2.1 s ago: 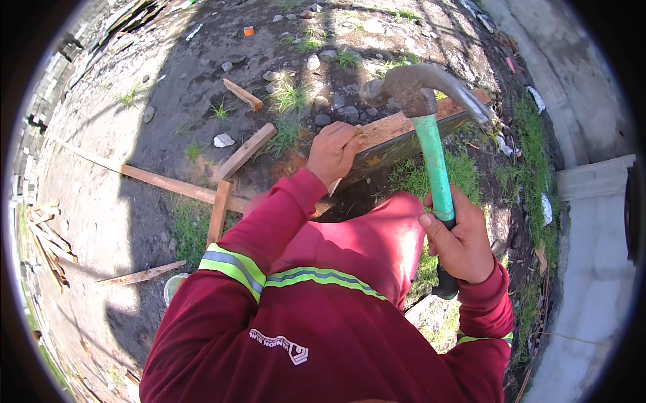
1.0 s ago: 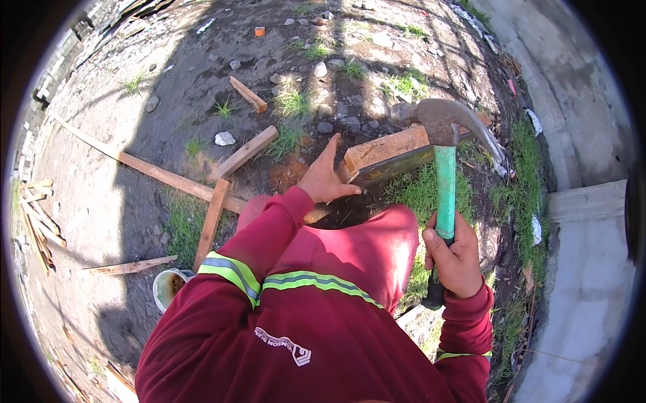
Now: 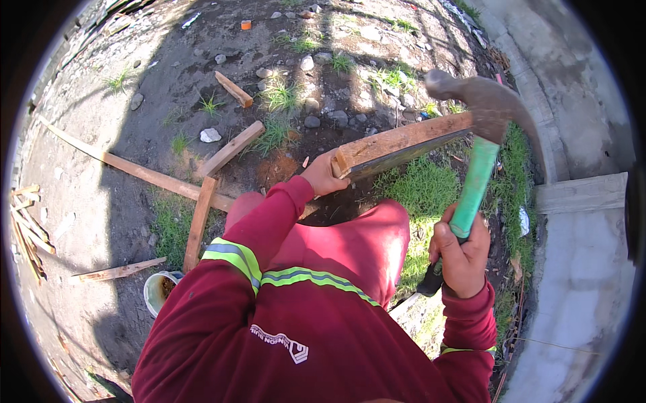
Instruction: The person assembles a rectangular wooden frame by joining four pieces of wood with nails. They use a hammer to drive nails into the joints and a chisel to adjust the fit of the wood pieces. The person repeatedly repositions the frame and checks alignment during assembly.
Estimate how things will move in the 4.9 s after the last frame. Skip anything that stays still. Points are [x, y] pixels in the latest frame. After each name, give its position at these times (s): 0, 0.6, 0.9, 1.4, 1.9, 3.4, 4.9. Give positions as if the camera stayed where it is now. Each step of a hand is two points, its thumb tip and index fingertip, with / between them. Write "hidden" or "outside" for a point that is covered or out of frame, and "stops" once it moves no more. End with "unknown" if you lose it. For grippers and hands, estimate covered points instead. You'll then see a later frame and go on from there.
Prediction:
claw hammer with green handle: [477, 181] [585, 247] [413, 199] [474, 202] [576, 287] [481, 174] [404, 257]
wooden frame with black plywood panel: [404, 151] [403, 151] [381, 157] [406, 150] [401, 151] [401, 150] [391, 153]
left hand: [349, 181]/[355, 154] [349, 182]/[355, 153] [348, 181]/[354, 152] [358, 182]/[359, 159] [350, 181]/[356, 154] [350, 184]/[355, 155] [336, 179]/[333, 152]
right hand: [438, 223]/[443, 219] [543, 237]/[537, 230] [408, 226]/[416, 224] [436, 220]/[434, 205] [578, 248]/[563, 241] [455, 214]/[449, 219] [395, 159]/[399, 115]

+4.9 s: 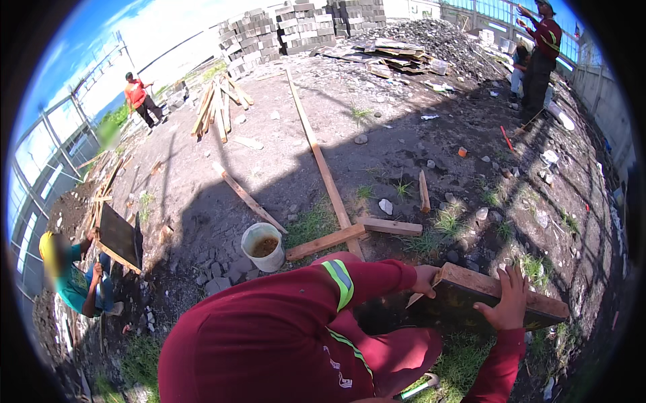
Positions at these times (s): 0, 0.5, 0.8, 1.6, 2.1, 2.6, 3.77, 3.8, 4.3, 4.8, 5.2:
wooden frame with black plywood panel: [479, 304] [459, 302] [460, 301] [471, 303] [478, 303] [478, 306] [480, 344] [480, 345] [516, 275] [458, 278] [467, 278]
short wooden batten: [325, 242] [325, 242] [333, 240] [337, 239] [335, 239] [335, 238] [354, 233] stops
left hand: [431, 296]/[445, 279] [384, 280]/[384, 256] [337, 232]/[332, 213] [340, 255]/[338, 241] [339, 250]/[342, 237] [346, 247]/[348, 233] [364, 257]/[368, 240] [364, 257]/[369, 240] [362, 247]/[365, 230] [352, 244]/[352, 227] [347, 241]/[347, 224]
right hand: [478, 307]/[503, 274] [481, 294]/[499, 279] [498, 276]/[502, 270] [498, 284]/[502, 280] [490, 283]/[494, 281] [499, 275]/[512, 274] [521, 321]/[537, 329] [520, 321]/[536, 328] [547, 298]/[562, 256] [486, 284]/[501, 259] [517, 288]/[530, 268]

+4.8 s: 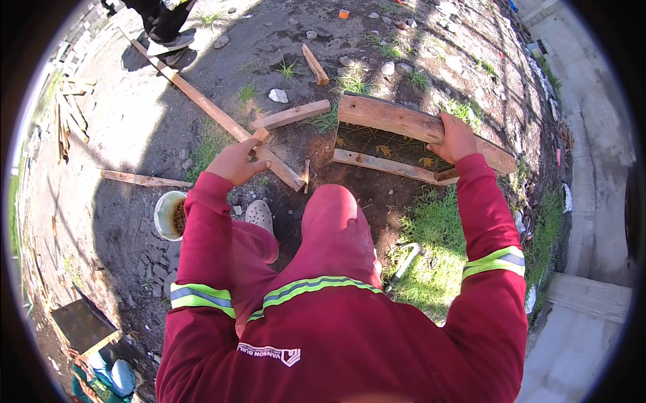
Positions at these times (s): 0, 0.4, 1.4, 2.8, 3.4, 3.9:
short wooden batten: [256, 140] [248, 142] [239, 165] [330, 139] [324, 138] [309, 138]
left hand: [267, 163]/[256, 142] [261, 164]/[249, 142] [225, 182]/[213, 170] [322, 114]/[335, 134] [327, 149]/[311, 128] [303, 141]/[301, 123]
right hand: [433, 146]/[441, 117] [472, 146]/[481, 125] [447, 152]/[454, 127] [426, 146]/[436, 123] [423, 146]/[435, 127] [422, 146]/[434, 118]

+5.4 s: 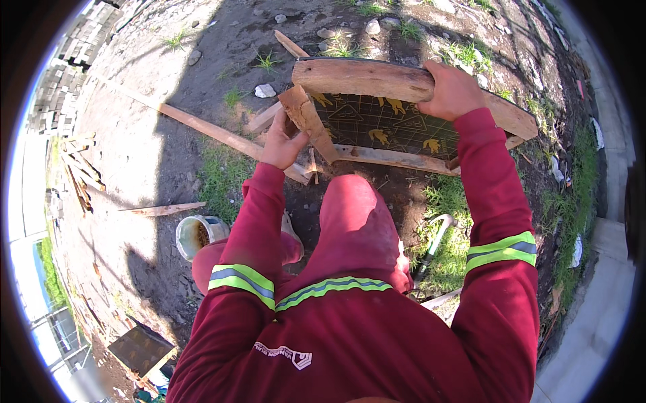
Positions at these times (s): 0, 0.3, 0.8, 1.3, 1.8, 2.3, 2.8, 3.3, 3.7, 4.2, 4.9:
short wooden batten: [310, 125] [310, 120] [296, 116] [298, 101] [313, 98] [315, 96] [318, 102] [308, 101] [296, 111] [282, 123] [296, 115]
left hand: [309, 132]/[297, 99] [307, 126]/[296, 98] [295, 113]/[274, 106] [304, 98]/[280, 99] [324, 94]/[298, 80] [328, 91]/[303, 81] [323, 90]/[305, 80] [321, 96]/[289, 78] [300, 111]/[284, 91] [290, 116]/[277, 104] [291, 107]/[288, 89]
right hand: [422, 101]/[428, 68] [423, 97]/[427, 64] [425, 95]/[428, 61] [428, 95]/[432, 63] [433, 95]/[436, 61] [434, 93]/[438, 63] [435, 92]/[440, 64] [434, 93]/[437, 61] [432, 93]/[435, 60] stops

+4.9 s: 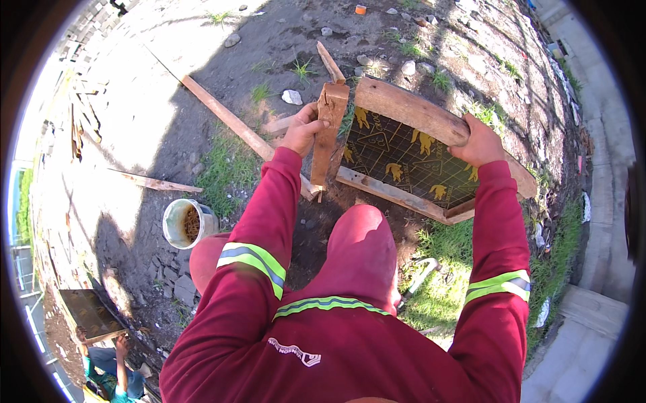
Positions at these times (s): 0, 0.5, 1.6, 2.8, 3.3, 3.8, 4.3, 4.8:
short wooden batten: [327, 131] [340, 129] [343, 127] [349, 114] [350, 113] [327, 112] [244, 108] [200, 140]
left hand: [326, 123]/[327, 104] [335, 124]/[339, 101] [350, 121]/[343, 101] [363, 111]/[338, 105] [363, 111]/[341, 108] [331, 113]/[319, 106] [168, 93]/[221, 63] [161, 124]/[196, 96]
right hand: [453, 150]/[464, 121] [454, 149]/[466, 123] [457, 153]/[467, 123] [458, 151]/[468, 129] [458, 150]/[468, 129] [457, 156]/[469, 133] [452, 150]/[464, 128] [446, 136]/[456, 108]

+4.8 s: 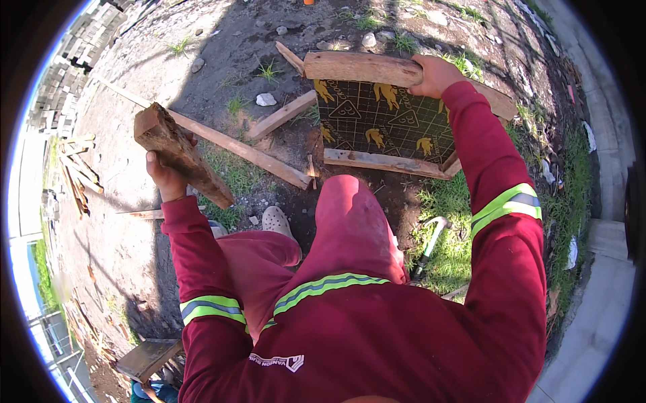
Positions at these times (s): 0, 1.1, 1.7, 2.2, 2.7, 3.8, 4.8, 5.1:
wooden frame with black plywood panel: [389, 119] [369, 102] [376, 131] stops
short wooden batten: [182, 156] [231, 141] [226, 161] [175, 171] [108, 250] [291, 104] [310, 135] [311, 137]
hand saw with red handle: [455, 294] [455, 294] [455, 294] [455, 294] [455, 294] [414, 316] [313, 110] [273, 108]
left hand: [143, 151]/[169, 121] [225, 145]/[218, 144] [223, 147]/[226, 149] [157, 152]/[170, 147] [82, 253]/[97, 223] [297, 95]/[292, 99] [320, 120]/[323, 131] [319, 121]/[317, 129]
right hand: [412, 89]/[414, 60] [410, 74]/[429, 61] [448, 222]/[460, 221] [415, 245]/[421, 246] [402, 206]/[407, 207] [377, 325]/[392, 331] [393, 203]/[397, 204] [347, 176]/[355, 179]

